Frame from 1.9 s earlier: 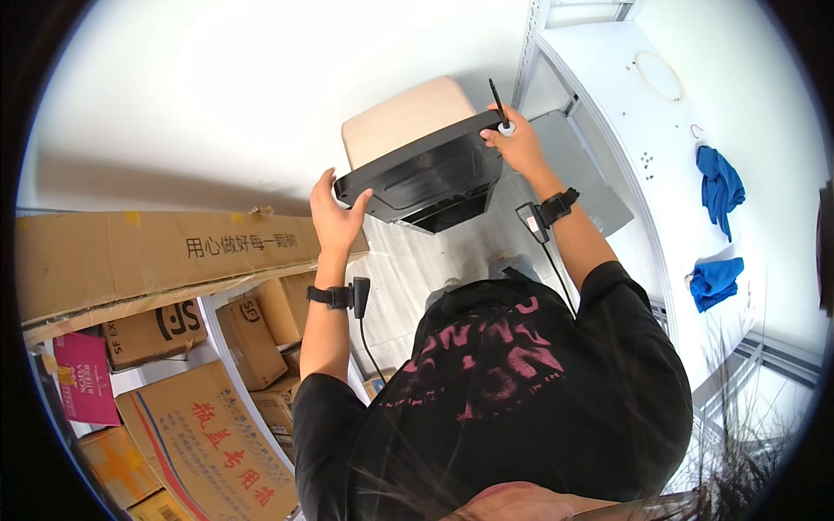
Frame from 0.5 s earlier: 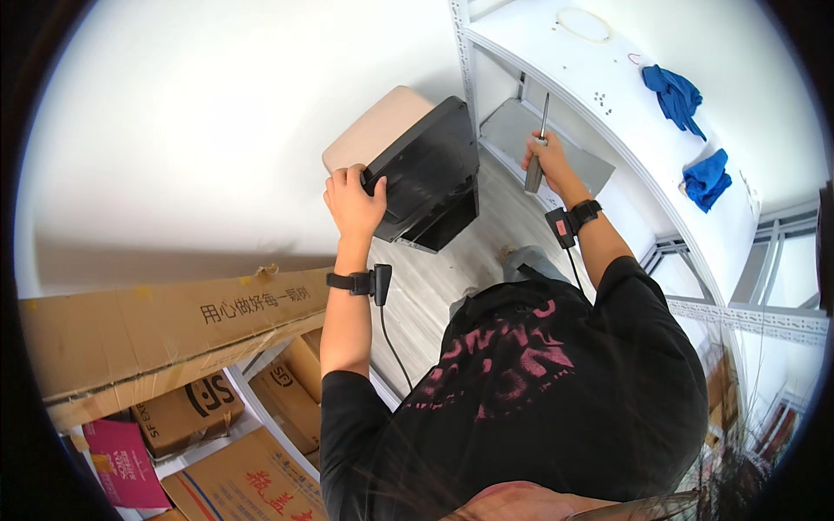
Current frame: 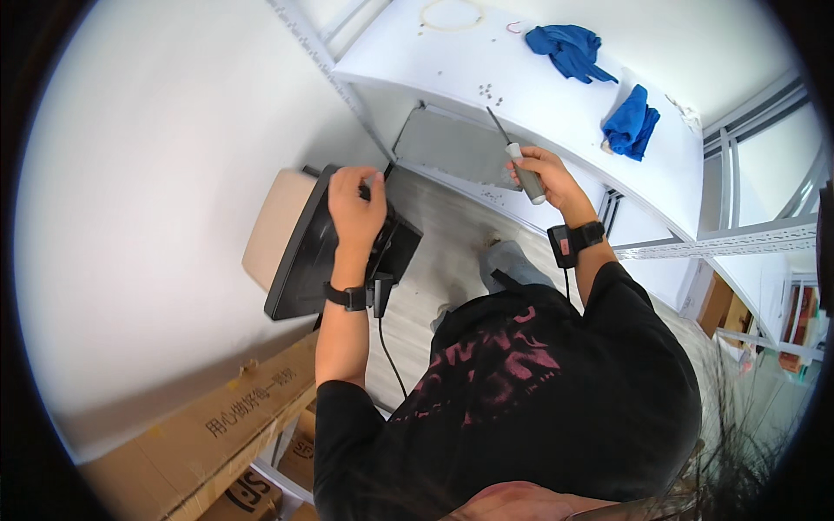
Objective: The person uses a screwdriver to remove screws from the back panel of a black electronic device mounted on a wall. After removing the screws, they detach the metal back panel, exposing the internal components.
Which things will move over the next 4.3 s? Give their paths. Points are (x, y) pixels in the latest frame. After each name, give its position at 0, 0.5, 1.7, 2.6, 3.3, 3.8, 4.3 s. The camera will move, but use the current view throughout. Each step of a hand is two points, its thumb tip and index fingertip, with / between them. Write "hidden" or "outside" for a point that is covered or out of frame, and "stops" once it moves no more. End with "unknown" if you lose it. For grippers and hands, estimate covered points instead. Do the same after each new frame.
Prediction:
screwdriver with grey and white handle: (515, 152) (561, 129) (548, 122) (502, 109) (445, 182) (403, 260) (378, 275)
small screw: hidden hidden hidden (432, 86) (377, 181) (333, 244) (317, 250)
left hand: (377, 178)/(372, 174) (481, 115)/(474, 106) (467, 103)/(464, 99) (426, 89)/(432, 89) (372, 183)/(377, 182) (328, 249)/(337, 247) (300, 264)/(287, 244)
right hand: (519, 161)/(514, 152) (572, 145)/(563, 130) (562, 137)/(552, 123) (524, 123)/(511, 107) (474, 194)/(459, 177) (428, 276)/(424, 258) (398, 291)/(396, 274)

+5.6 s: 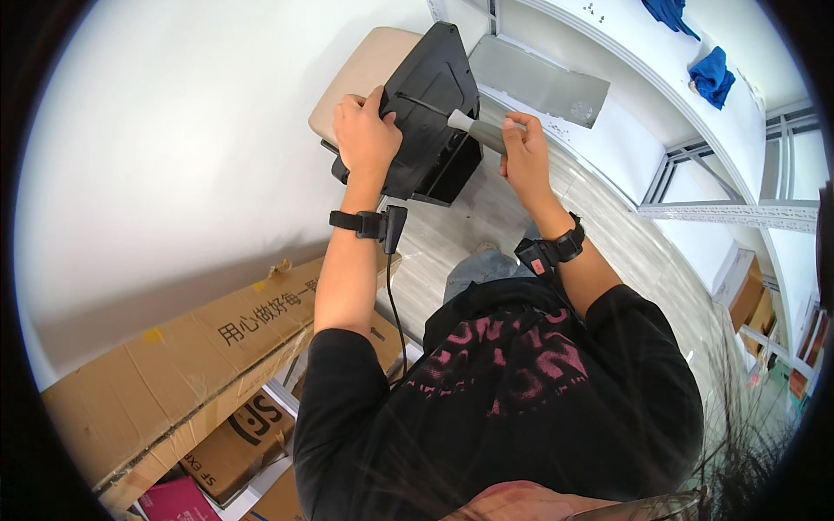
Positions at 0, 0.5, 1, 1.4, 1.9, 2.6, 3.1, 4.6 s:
screwdriver with grey and white handle: (461, 121) (463, 118) (461, 118) (462, 121) (464, 123) (524, 120) (630, 88) (622, 25)
left hand: (389, 116)/(382, 91) (389, 114)/(382, 89) (388, 116)/(382, 90) (388, 116)/(382, 90) (391, 116)/(384, 90) (391, 115)/(379, 91) (520, 31)/(520, 20) outside
right hand: (497, 134)/(506, 119) (503, 129)/(523, 112) (494, 135)/(516, 117) (501, 135)/(514, 121) (499, 143)/(516, 118) (567, 132)/(562, 131) (648, 119)/(638, 107) (648, 46)/(633, 31)

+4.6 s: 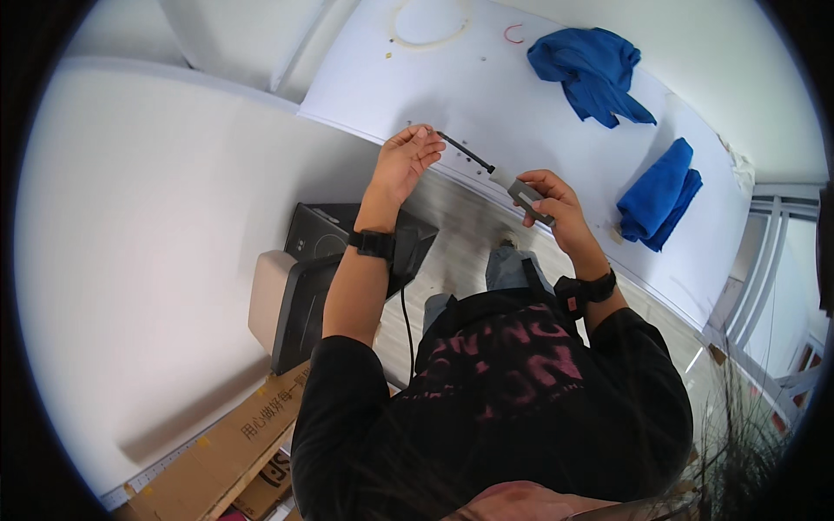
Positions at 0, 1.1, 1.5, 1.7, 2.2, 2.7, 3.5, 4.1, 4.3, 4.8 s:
screwdriver with grey and white handle: (503, 178) (397, 288) (387, 298) (375, 292) (367, 291) (367, 286) stops
small screw: (431, 129) (337, 273) (324, 270) (314, 265) (317, 269) (311, 264) hidden hidden hidden hidden
left hand: (423, 129)/(430, 130) (333, 270)/(343, 266) (311, 296)/(308, 287) (307, 271)/(293, 256) (313, 265)/(301, 248) stops
right hand: (538, 206)/(521, 180) (427, 300)/(413, 284) (415, 316)/(404, 299) (402, 308)/(392, 293) (395, 307)/(384, 291) (394, 301)/(384, 286) (384, 302)/(389, 278) (394, 298)/(407, 278) (393, 300)/(411, 277) (390, 304)/(403, 281)

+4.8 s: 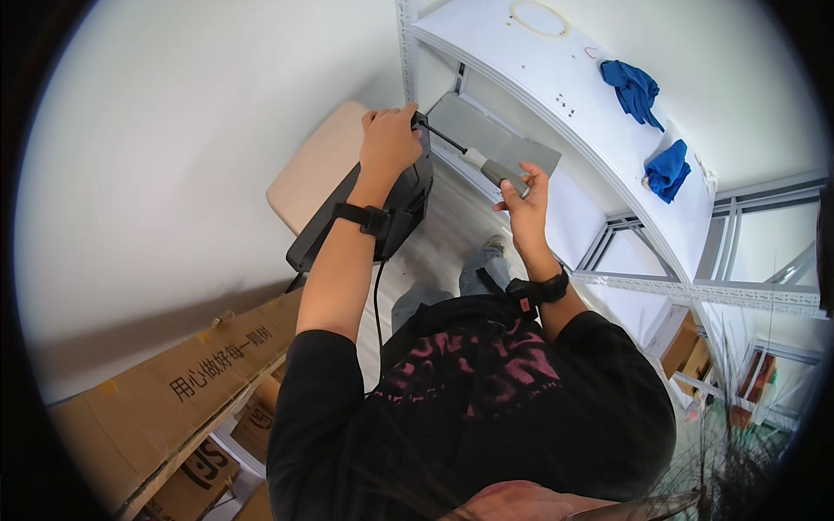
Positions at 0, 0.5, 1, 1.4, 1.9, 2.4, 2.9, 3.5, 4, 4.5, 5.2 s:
screwdriver with grey and white handle: (476, 159) (490, 162) (583, 156) (607, 162) (606, 146) (601, 145) (556, 144) (480, 256) (425, 299) (399, 277) (369, 295)
small screw: hidden hidden hidden hidden (542, 100) (526, 102) (505, 106) (404, 237) (359, 288) (330, 261) (309, 251)
left hand: (415, 132)/(414, 110) (411, 131)/(410, 106) (486, 106)/(488, 86) (538, 105)/(537, 95) (543, 98)/(540, 94) (536, 85)/(535, 84) (492, 107)/(499, 108) (394, 233)/(406, 231) (352, 276)/(360, 276) (323, 259)/(333, 255) (314, 264)/(317, 258)
right hand: (506, 182)/(521, 164) (516, 186)/(522, 173) (601, 183)/(589, 176) (623, 188)/(613, 170) (623, 172)/(613, 154) (619, 171)/(610, 152) (582, 166)/(567, 146) (522, 272)/(498, 251) (467, 310)/(444, 289) (437, 286)/(421, 270) (398, 320)/(389, 300)

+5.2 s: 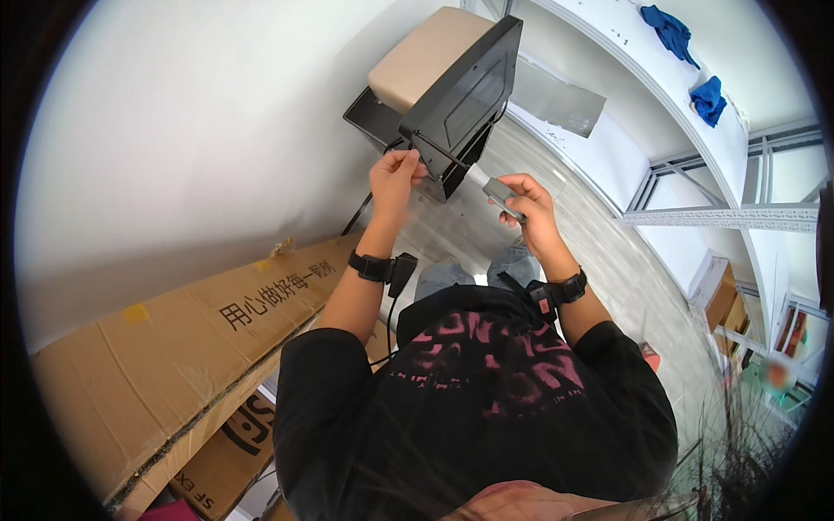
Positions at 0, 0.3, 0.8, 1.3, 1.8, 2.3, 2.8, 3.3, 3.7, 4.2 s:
screwdriver with grey and white handle: (480, 176) (480, 170) (485, 163) (484, 166) (483, 165) (482, 166) (487, 170) (524, 168) (621, 167) (681, 159)
left hand: (413, 152)/(414, 150) (420, 139)/(406, 109) (421, 138)/(412, 108) (423, 138)/(413, 108) (421, 139)/(411, 108) (422, 139)/(412, 108) (421, 140)/(412, 109) (423, 135)/(410, 108) (542, 100)/(541, 89) (613, 77)/(608, 74)
right hand: (511, 200)/(501, 180) (512, 196)/(504, 176) (534, 174)/(542, 159) (523, 186)/(542, 165) (524, 184)/(540, 167) (525, 184)/(528, 170) (533, 184)/(522, 184) (569, 186)/(555, 184) (635, 201)/(627, 191) (687, 188)/(683, 178)

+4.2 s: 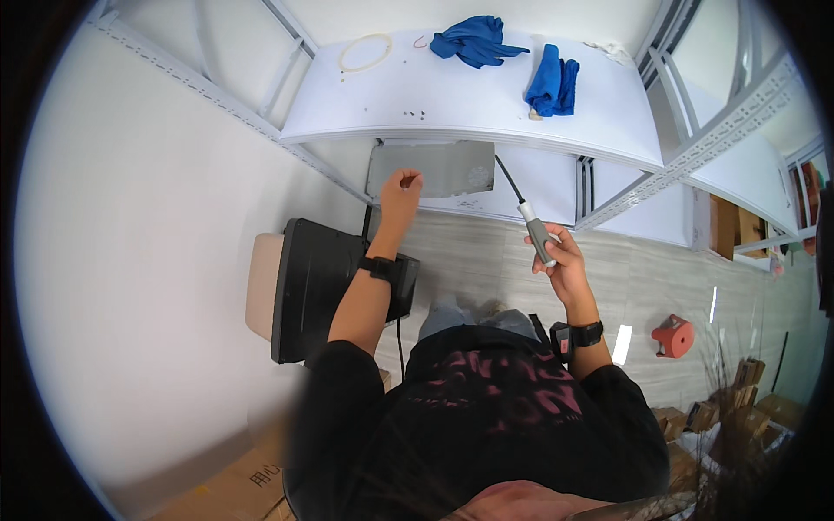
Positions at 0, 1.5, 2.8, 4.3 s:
screwdriver with grey and white handle: (528, 212) (440, 160) (411, 270) (400, 258)
small screw: hidden (377, 154) (361, 268) (360, 248)
left hand: (419, 177)/(417, 175) (369, 157)/(374, 154) (356, 269)/(360, 265) (359, 258)/(363, 253)
right hand: (548, 242)/(542, 229) (477, 162)/(454, 155) (440, 273)/(424, 263) (422, 266)/(413, 255)

